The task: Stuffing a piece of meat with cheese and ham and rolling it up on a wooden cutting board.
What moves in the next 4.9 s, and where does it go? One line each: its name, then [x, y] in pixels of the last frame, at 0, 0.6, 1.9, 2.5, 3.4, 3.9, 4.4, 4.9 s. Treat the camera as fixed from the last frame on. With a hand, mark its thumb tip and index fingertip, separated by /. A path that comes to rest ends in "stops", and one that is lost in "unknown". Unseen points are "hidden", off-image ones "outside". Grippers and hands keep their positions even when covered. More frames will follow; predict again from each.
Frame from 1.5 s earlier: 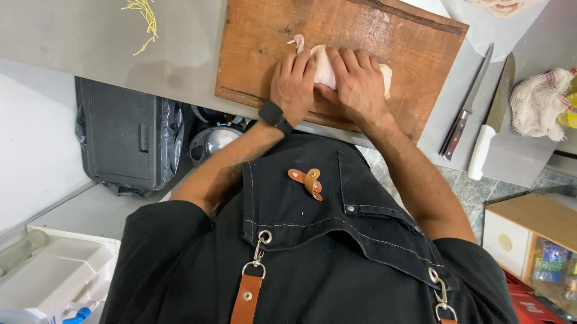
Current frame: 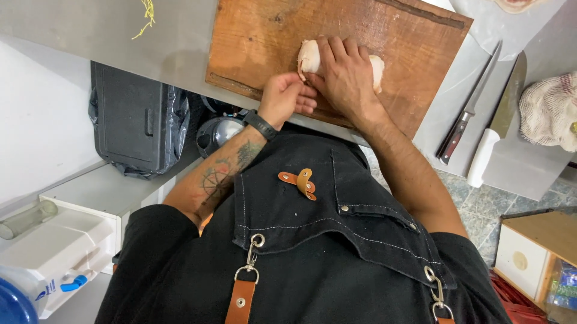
rolled piece of raw chicken: [341, 65] [341, 70] [363, 69] [375, 69] [370, 69] [364, 79] [364, 79] [358, 71]
left hand: [305, 88]/[314, 83] [307, 83]/[318, 54] [331, 89]/[353, 58] [374, 90]/[381, 64] [379, 86]/[378, 71] [389, 89]/[416, 83] [430, 71]/[456, 63] [381, 88]/[391, 61]
right hand: [303, 72]/[322, 40] [309, 94]/[324, 39] [371, 103]/[409, 58] [393, 85]/[399, 76] [390, 98]/[422, 78] [393, 109]/[428, 85] [413, 108]/[438, 90] [389, 76]/[400, 51]

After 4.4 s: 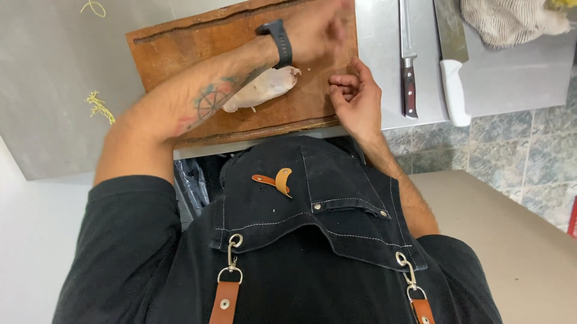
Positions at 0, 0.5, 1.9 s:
rolled piece of raw chicken: [261, 88] [253, 87] [242, 91]
left hand: [329, 46]/[348, 25] [293, 86]/[285, 59] [260, 118]/[240, 59]
right hand: [332, 87]/[348, 58] [297, 70]/[288, 46] [261, 113]/[249, 68]

